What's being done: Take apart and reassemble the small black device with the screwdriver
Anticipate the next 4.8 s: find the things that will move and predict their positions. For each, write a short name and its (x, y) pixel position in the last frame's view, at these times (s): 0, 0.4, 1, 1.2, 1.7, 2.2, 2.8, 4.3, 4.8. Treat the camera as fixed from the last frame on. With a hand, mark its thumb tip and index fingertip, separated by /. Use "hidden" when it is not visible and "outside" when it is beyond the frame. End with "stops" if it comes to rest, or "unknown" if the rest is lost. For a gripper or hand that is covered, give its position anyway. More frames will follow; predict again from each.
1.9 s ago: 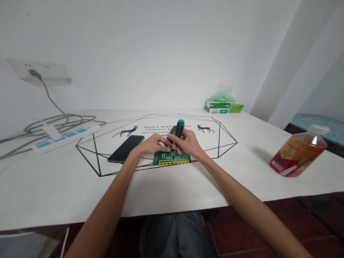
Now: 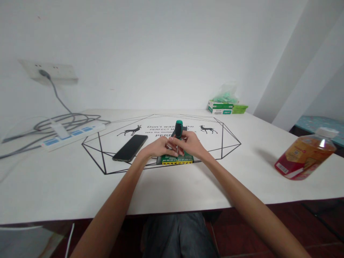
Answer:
left hand: (178, 157)/(180, 155) (177, 157)/(178, 155) (178, 157)/(180, 155) (177, 156)/(181, 154) (178, 156)/(180, 155) (178, 156)/(179, 155) (175, 169)/(180, 149) (183, 147)/(183, 148) (182, 147)/(183, 148)
right hand: (170, 139)/(175, 144) (171, 140)/(176, 143) (170, 141)/(173, 143) (171, 142)/(174, 144) (171, 140)/(174, 143) (172, 139)/(175, 143) (173, 139)/(177, 144) (174, 135)/(176, 137) (175, 135)/(178, 138)

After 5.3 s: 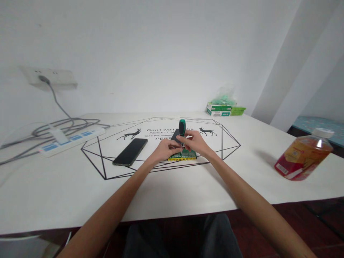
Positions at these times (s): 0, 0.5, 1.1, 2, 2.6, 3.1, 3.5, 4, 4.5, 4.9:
green and black screwdriver: (182, 133) (181, 132) (183, 133) (182, 133) (183, 133) (183, 132) (183, 132) (183, 132) (188, 129) (191, 126)
left hand: (183, 150)/(183, 151) (183, 150)/(184, 150) (183, 151)/(183, 151) (183, 151)/(184, 151) (183, 150)/(183, 152) (183, 151)/(183, 152) (184, 152)/(183, 153) (183, 151)/(182, 152) (181, 151)/(183, 149) (176, 145)/(177, 146)
right hand: (177, 137)/(182, 142) (177, 138)/(182, 140) (177, 139)/(180, 139) (177, 139)/(179, 139) (177, 139)/(178, 140) (177, 138)/(179, 141) (176, 139)/(179, 141) (176, 137)/(181, 141) (181, 132)/(184, 137) (183, 129)/(185, 134)

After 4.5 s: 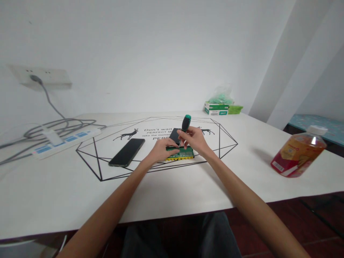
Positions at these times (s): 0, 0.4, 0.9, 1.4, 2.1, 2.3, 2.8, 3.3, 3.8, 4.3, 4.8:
green circuit board with yellow ports: (179, 153) (180, 153) (179, 153) (188, 158) stops
gray metal device base tray: hidden (163, 157) (163, 155) (172, 161) stops
left hand: (179, 150)/(180, 149) (174, 145)/(175, 146) (169, 148)/(171, 148) (177, 152)/(180, 150) (177, 151)/(180, 151) (177, 150)/(180, 150) stops
right hand: (177, 131)/(181, 137) (180, 129)/(182, 133) (178, 131)/(181, 136) (175, 135)/(179, 141) (174, 138)/(177, 141) (174, 138)/(179, 139) (174, 139)/(177, 139) (174, 138)/(176, 139) stops

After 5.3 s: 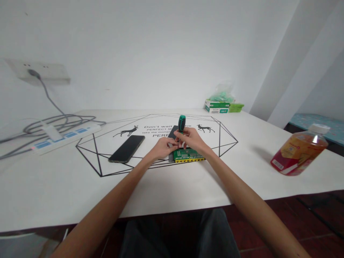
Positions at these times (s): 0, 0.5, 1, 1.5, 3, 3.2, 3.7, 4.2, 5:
green and black screwdriver: (181, 128) (181, 128) (181, 129) (181, 128) (192, 122) (196, 120) (202, 136) (204, 141) hidden
green circuit board with yellow ports: (188, 155) (188, 155) (188, 155) (188, 155) (189, 155) (189, 155) (188, 154) (185, 154) (176, 139)
gray metal device base tray: (171, 158) (171, 158) (171, 157) (171, 157) (182, 153) stops
left hand: (180, 147)/(181, 149) (178, 148)/(180, 149) (179, 148)/(179, 148) (180, 147)/(181, 148) (175, 143)/(177, 141) (176, 144)/(177, 143) (183, 164)/(185, 149) (181, 165)/(182, 149) (174, 147)/(173, 133)
right hand: (174, 133)/(175, 136) (174, 133)/(176, 136) (173, 134)/(175, 138) (173, 133)/(175, 136) (182, 122)/(184, 126) (188, 119)/(190, 126) (197, 137)/(205, 140) (200, 141)/(206, 141) (184, 146)/(188, 131)

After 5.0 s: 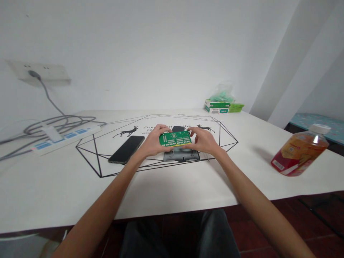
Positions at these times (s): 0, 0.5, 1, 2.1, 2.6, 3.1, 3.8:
green circuit board with yellow ports: (175, 139) (176, 133) (178, 130) (180, 131) (179, 133) (178, 136) (179, 138)
left hand: (173, 147)/(173, 133) (171, 142)/(167, 128) (168, 137)/(164, 124) (174, 138)/(169, 124) (169, 130)/(166, 144) (169, 129)/(165, 146) (172, 129)/(165, 144)
right hand: (184, 146)/(187, 131) (184, 140)/(188, 127) (186, 136)/(191, 123) (188, 138)/(191, 125) (193, 126)/(190, 134) (190, 129)/(193, 140) (189, 131)/(195, 143)

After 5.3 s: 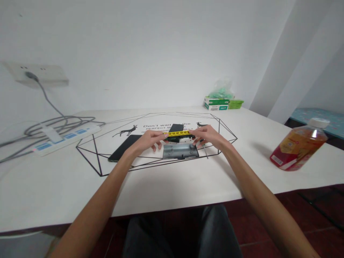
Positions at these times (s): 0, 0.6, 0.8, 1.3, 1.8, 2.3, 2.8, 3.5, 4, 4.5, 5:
green and black screwdriver: hidden hidden hidden hidden hidden (202, 141) (210, 124) (186, 133) (188, 130) stops
green circuit board with yellow ports: (179, 136) (181, 151) stops
left hand: (170, 136)/(170, 140) (171, 162)/(175, 146) (172, 163)/(175, 146) (173, 163)/(177, 146) (173, 161)/(177, 146) (169, 144)/(172, 145) (159, 140)/(166, 137) (164, 143)/(170, 141) (169, 142)/(170, 140) (169, 140)/(169, 141) (169, 139)/(170, 140)
right hand: (189, 131)/(191, 137) (194, 158)/(192, 146) (194, 159)/(193, 146) (194, 161)/(193, 147) (193, 159)/(191, 146) (198, 138)/(205, 136) (210, 119)/(214, 119) (183, 135)/(191, 131) (189, 129)/(195, 126) stops

